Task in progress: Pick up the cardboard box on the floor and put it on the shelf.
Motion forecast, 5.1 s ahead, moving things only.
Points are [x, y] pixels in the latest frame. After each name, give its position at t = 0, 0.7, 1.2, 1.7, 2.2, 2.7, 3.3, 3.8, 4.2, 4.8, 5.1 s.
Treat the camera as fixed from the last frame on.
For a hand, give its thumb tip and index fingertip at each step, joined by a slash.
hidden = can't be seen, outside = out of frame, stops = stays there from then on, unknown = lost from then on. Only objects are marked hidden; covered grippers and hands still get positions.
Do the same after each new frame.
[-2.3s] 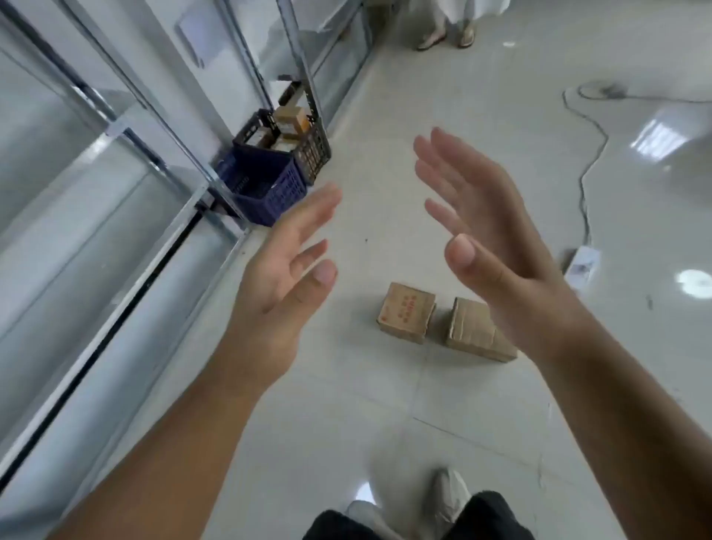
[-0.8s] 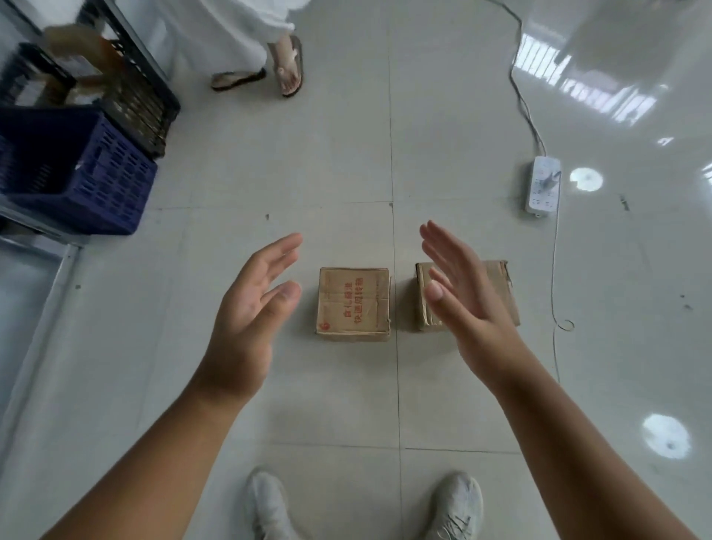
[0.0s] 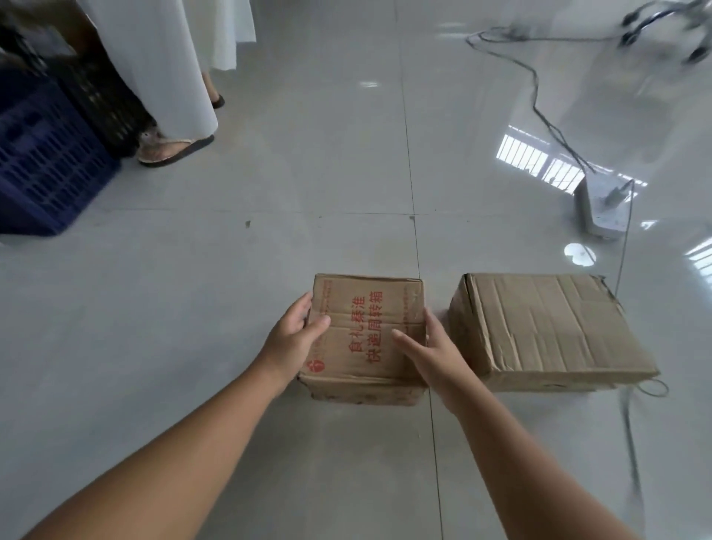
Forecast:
small cardboard box with red print: [365, 336] [364, 301] [377, 312] [380, 336] [379, 336] [376, 334] [376, 335] [377, 334] [376, 303] outside hidden
left hand: [328, 320]/[316, 294] [288, 302]/[302, 294] [295, 344]/[310, 332] [342, 386]/[324, 353] [346, 389]/[327, 334] [344, 382]/[315, 314] [340, 397]/[316, 315] [340, 397]/[317, 316] [337, 385]/[299, 286] unknown
right hand: [389, 333]/[399, 305] [445, 309]/[421, 311] [429, 387]/[419, 361] [411, 405]/[423, 353] [407, 401]/[423, 335] [403, 379]/[438, 319] [405, 392]/[435, 320] [407, 394]/[435, 322] [414, 376]/[451, 284] unknown

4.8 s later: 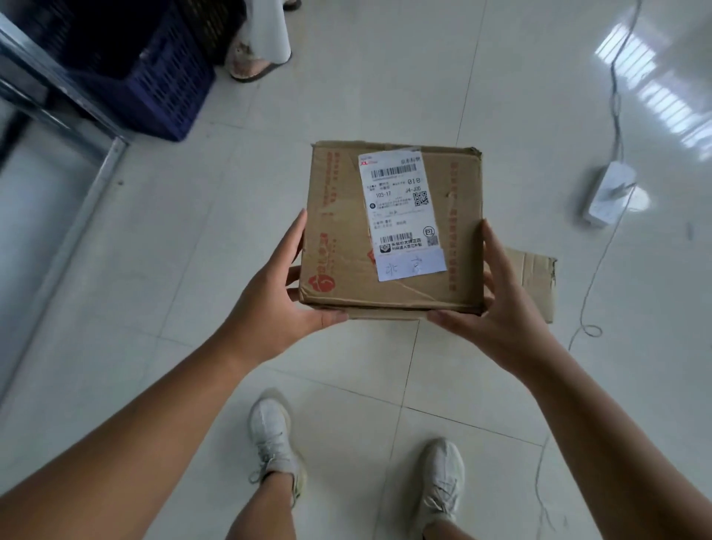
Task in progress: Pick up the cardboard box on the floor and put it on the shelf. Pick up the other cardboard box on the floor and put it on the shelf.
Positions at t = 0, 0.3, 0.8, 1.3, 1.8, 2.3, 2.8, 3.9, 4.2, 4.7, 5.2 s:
small cardboard box with red print: [394, 229] [392, 209] hidden hidden hidden hidden hidden hidden hidden hidden hidden
left hand: [345, 318]/[305, 211] [359, 343]/[273, 201] unknown
right hand: [432, 320]/[480, 221] [464, 322]/[519, 174] unknown

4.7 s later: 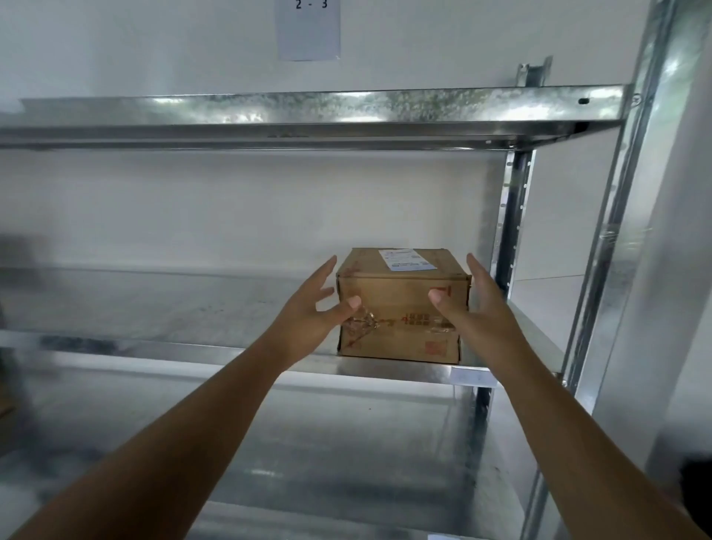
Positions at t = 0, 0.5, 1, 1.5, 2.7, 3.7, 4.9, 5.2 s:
left hand: [358, 295]/[337, 252] outside/[22, 222] unknown
right hand: [430, 287]/[462, 249] outside/[197, 223] unknown

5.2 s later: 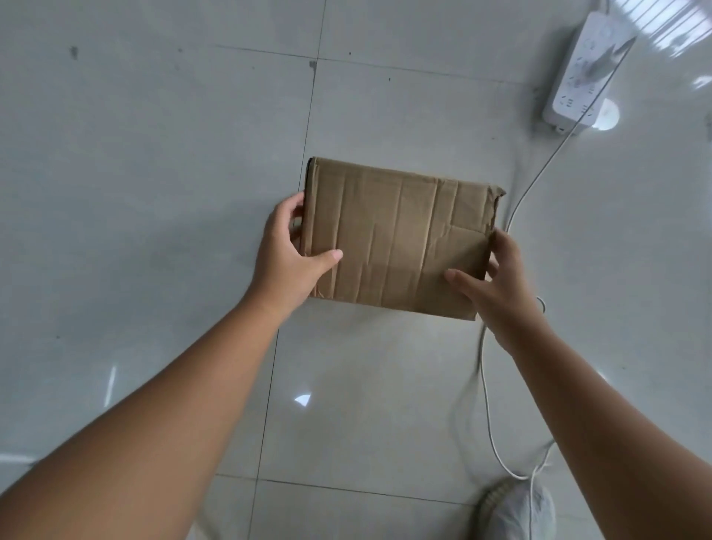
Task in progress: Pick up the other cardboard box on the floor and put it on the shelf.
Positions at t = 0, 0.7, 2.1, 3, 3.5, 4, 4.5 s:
larger plain creased cardboard box: [398, 238] [390, 246] [385, 251] hidden hidden hidden hidden
left hand: [338, 255]/[305, 201] [312, 254]/[309, 236] [326, 329]/[306, 240] unknown
right hand: [443, 275]/[473, 229] [458, 280]/[469, 262] [424, 326]/[455, 253] unknown

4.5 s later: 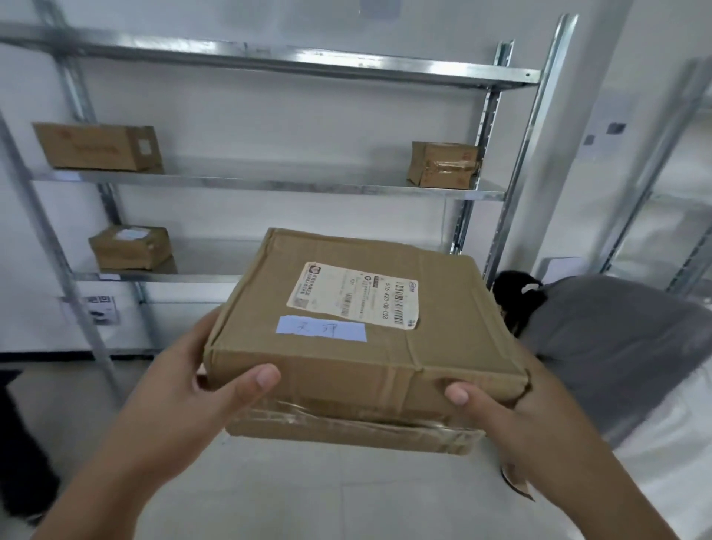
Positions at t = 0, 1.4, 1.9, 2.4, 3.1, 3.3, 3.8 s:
larger plain creased cardboard box: [365, 340] [452, 213] [471, 212] [454, 228] [429, 244] [424, 251] [421, 250]
left hand: [284, 398]/[272, 307] [419, 229]/[408, 207] [443, 228]/[434, 210] [435, 239]/[428, 224] [417, 247]/[414, 238] [414, 257]/[408, 246] [411, 257]/[399, 250]
right hand: [451, 401]/[455, 324] [489, 234]/[495, 208] [502, 224]/[502, 203] [478, 240]/[479, 223] [442, 248]/[448, 239] [438, 257]/[441, 247] [436, 254]/[438, 245]

